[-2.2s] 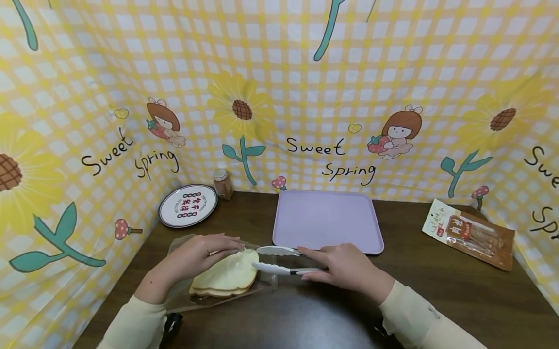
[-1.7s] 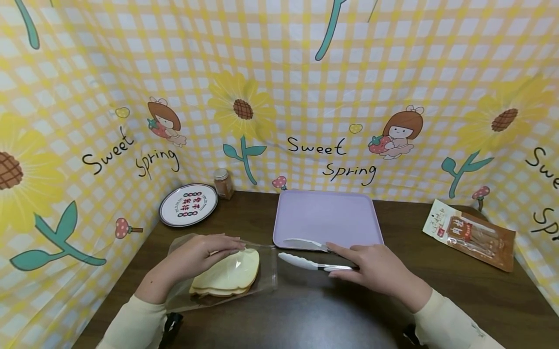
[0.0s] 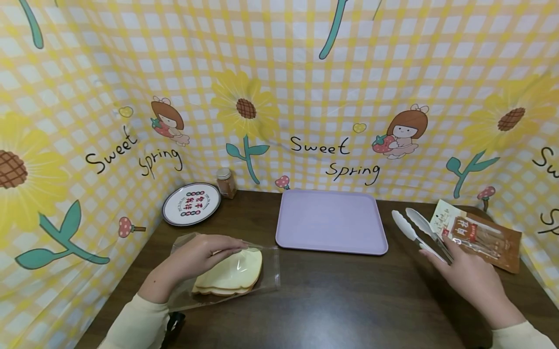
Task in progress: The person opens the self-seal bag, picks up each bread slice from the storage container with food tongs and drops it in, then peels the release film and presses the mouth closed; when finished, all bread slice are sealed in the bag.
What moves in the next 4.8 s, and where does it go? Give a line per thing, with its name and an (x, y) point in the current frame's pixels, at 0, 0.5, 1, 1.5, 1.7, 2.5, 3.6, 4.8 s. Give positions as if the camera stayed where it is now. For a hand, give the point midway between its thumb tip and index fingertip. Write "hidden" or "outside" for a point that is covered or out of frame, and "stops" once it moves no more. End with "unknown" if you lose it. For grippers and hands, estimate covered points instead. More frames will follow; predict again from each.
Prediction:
white and steel food tongs: (434, 248) (435, 256) (436, 260) stops
left hand: (233, 249) (233, 249) (231, 250) (232, 251) (231, 251) (233, 252) (241, 218) (261, 232)
right hand: (421, 242) (427, 251) (423, 260) (422, 264) (421, 265) (378, 238) (302, 223) (268, 233)

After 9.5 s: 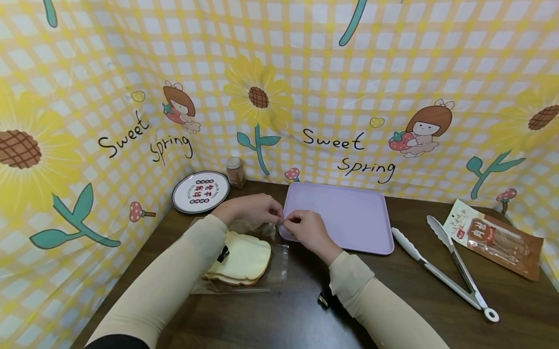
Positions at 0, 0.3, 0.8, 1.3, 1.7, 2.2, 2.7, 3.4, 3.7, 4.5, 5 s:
right hand: (276, 223) (277, 225) (277, 221) (273, 223) (275, 223) (276, 225) (279, 231) (283, 233) (285, 234) (289, 238) (294, 242)

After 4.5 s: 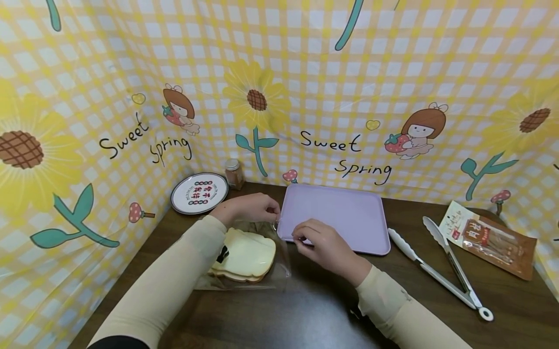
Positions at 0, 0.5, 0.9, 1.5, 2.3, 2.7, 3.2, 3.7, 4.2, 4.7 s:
clear self-seal bag with bread slices: (243, 255) (243, 256) (245, 255) (249, 256) (250, 256) (250, 256) (252, 257) (253, 259) (257, 262) (256, 262)
thin clear release film strip: (289, 241) (291, 242) (296, 246) (303, 253) (308, 263) (311, 275) (320, 282) (326, 281) (340, 280) (340, 298)
right hand: (286, 238) (291, 242) (298, 246) (310, 255) (320, 270) (326, 287) (338, 298) (349, 302) (366, 304) (360, 274)

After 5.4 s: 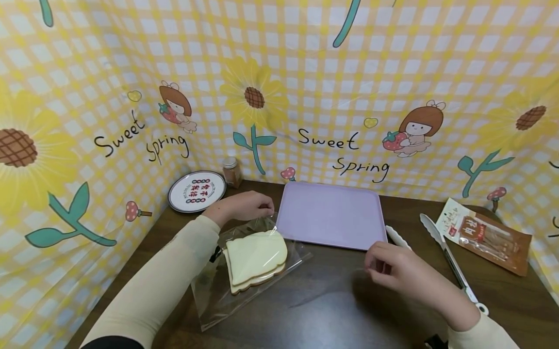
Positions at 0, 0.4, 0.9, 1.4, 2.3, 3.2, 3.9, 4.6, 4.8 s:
clear self-seal bag with bread slices: (254, 261) (254, 261) (254, 260) (254, 260) (249, 258) (240, 258) (260, 229) (267, 238) (267, 238)
left hand: (264, 214) (263, 213) (264, 210) (263, 210) (250, 213) (237, 215) (212, 194) (214, 203) (213, 205)
right hand: (356, 268) (364, 268) (325, 250) (299, 261) (288, 256) (271, 246) (293, 209) (302, 214) (296, 215)

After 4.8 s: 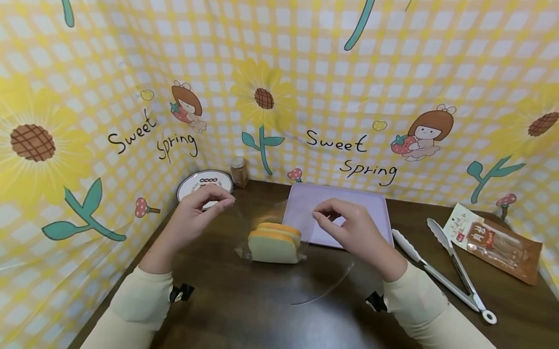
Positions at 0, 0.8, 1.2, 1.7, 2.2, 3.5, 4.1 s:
clear self-seal bag with bread slices: (274, 238) (273, 237) (272, 237) (271, 238) (272, 244) (275, 250) (275, 248)
left hand: (222, 203) (216, 204) (215, 202) (213, 200) (212, 204) (213, 212) (220, 210)
right hand: (304, 215) (306, 213) (302, 210) (304, 215) (309, 219) (314, 225) (305, 218)

